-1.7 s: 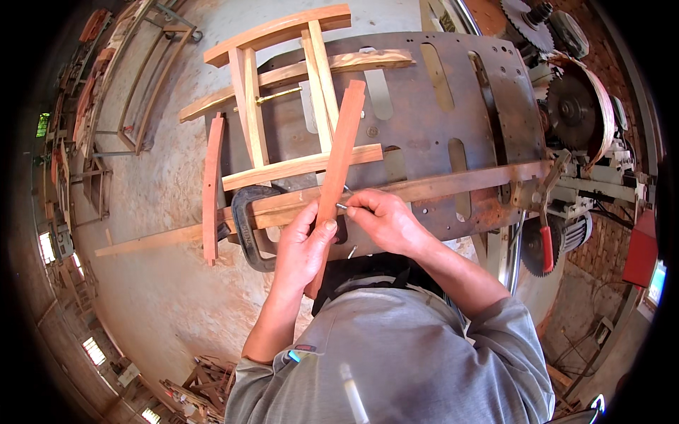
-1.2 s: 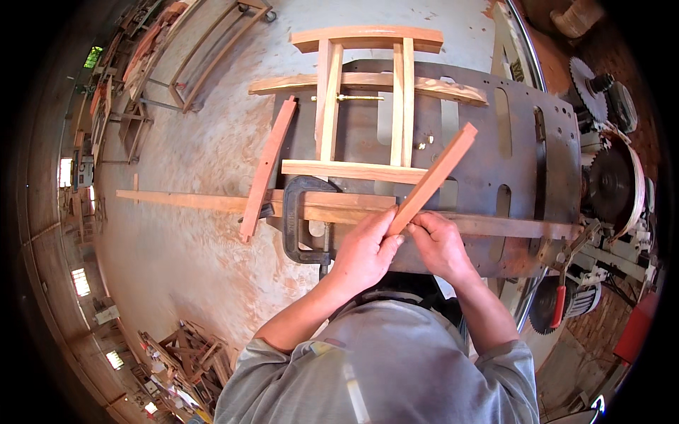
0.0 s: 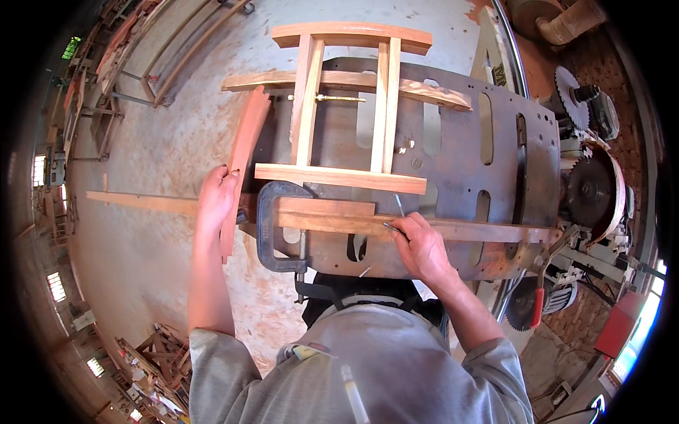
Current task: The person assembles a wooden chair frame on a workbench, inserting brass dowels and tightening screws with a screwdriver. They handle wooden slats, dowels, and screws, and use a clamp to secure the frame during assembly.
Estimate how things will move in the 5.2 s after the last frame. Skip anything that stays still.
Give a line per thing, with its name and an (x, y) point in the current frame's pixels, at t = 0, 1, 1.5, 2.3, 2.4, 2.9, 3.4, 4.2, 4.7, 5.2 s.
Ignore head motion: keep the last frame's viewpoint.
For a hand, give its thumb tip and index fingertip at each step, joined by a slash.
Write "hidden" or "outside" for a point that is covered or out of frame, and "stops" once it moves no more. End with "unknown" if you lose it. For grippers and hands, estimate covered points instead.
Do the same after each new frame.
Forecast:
reddish curved wooden slat: (238, 170) (239, 168) (242, 169) (248, 180) stops
dark metal drill bit: (390, 227) (440, 195) (438, 166) (449, 175) (449, 175) (449, 175) (449, 175) hidden hidden hidden
silver threaded screw: (400, 205) (400, 205) (400, 205) (488, 187) (488, 192) (413, 263) (323, 322) hidden hidden hidden
small round metal washer: hidden hidden hidden hidden hidden hidden (317, 318) (280, 176) (273, 141) (273, 141)
left hand: (232, 172)/(232, 172) (231, 174)/(233, 167) (236, 177)/(234, 169) (235, 217)/(229, 203) (257, 226)/(252, 211) (371, 278)/(369, 252) (315, 318)/(315, 316) (327, 333)/(327, 331) (343, 341)/(342, 341) (347, 349)/(348, 347)
right hand: (397, 233)/(396, 227) (439, 204)/(442, 196) (439, 175)/(445, 171) (481, 190)/(471, 177) (481, 193)/(472, 180) (420, 252)/(406, 252) (333, 322)/(330, 315) (369, 304)/(374, 296) (380, 312)/(385, 302) (367, 312)/(370, 301)

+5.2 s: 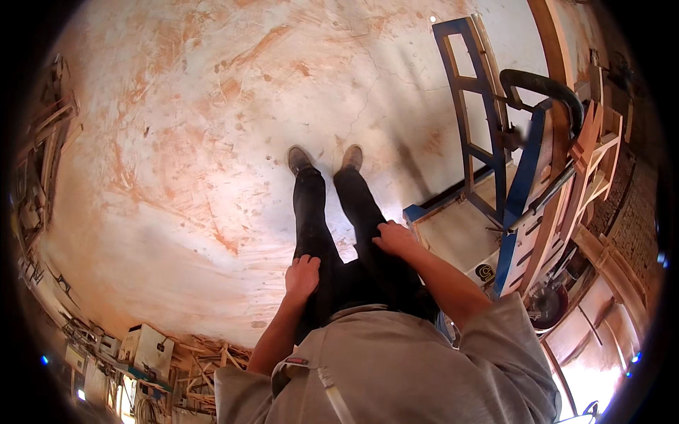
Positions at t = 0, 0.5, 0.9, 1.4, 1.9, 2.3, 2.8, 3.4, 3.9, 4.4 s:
left hand: (315, 266)/(316, 263) (291, 272)/(292, 270) (262, 247)/(262, 243) (230, 235)/(231, 231) (105, 148)/(105, 154) (101, 41)/(100, 47) unknown
right hand: (374, 242)/(381, 232) (365, 237)/(373, 224) (340, 225)/(355, 213) (334, 218)/(344, 213) (260, 93)/(274, 98) outside unknown

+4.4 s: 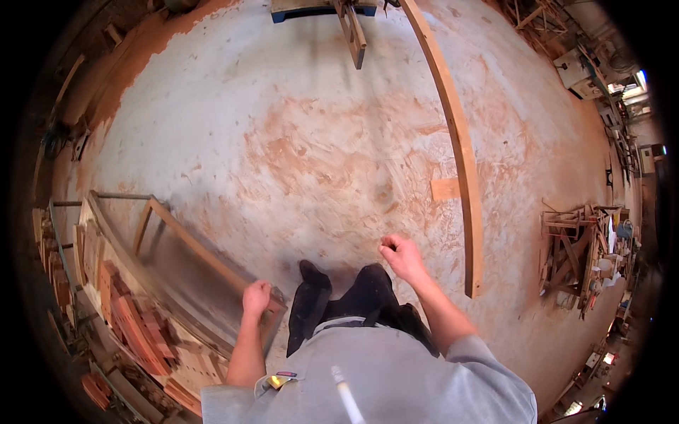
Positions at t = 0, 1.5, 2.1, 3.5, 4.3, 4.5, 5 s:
left hand: (269, 286)/(269, 286) (224, 147)/(225, 145) (229, 151)/(230, 148) outside outside outside outside
right hand: (381, 249)/(382, 243) (316, 117)/(320, 117) (282, 137)/(281, 138) outside outside outside outside

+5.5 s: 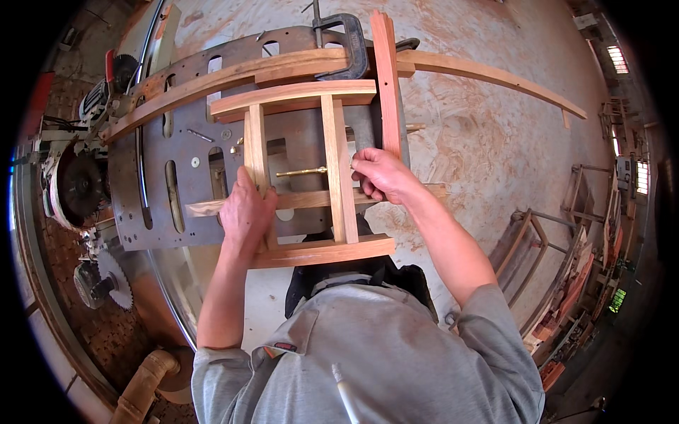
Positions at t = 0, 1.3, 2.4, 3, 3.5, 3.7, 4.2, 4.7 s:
left hand: (270, 191)/(248, 179) (308, 175)/(313, 175) stops

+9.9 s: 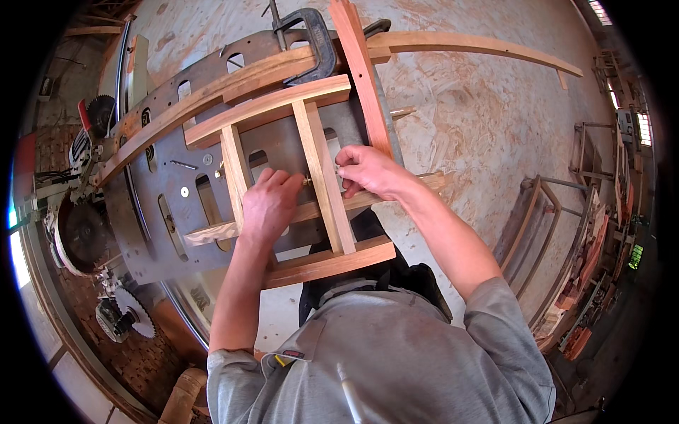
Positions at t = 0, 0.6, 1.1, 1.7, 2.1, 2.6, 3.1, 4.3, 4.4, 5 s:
right hand: (337, 170)/(335, 169) (343, 165)/(338, 167) (341, 164)/(340, 174) stops

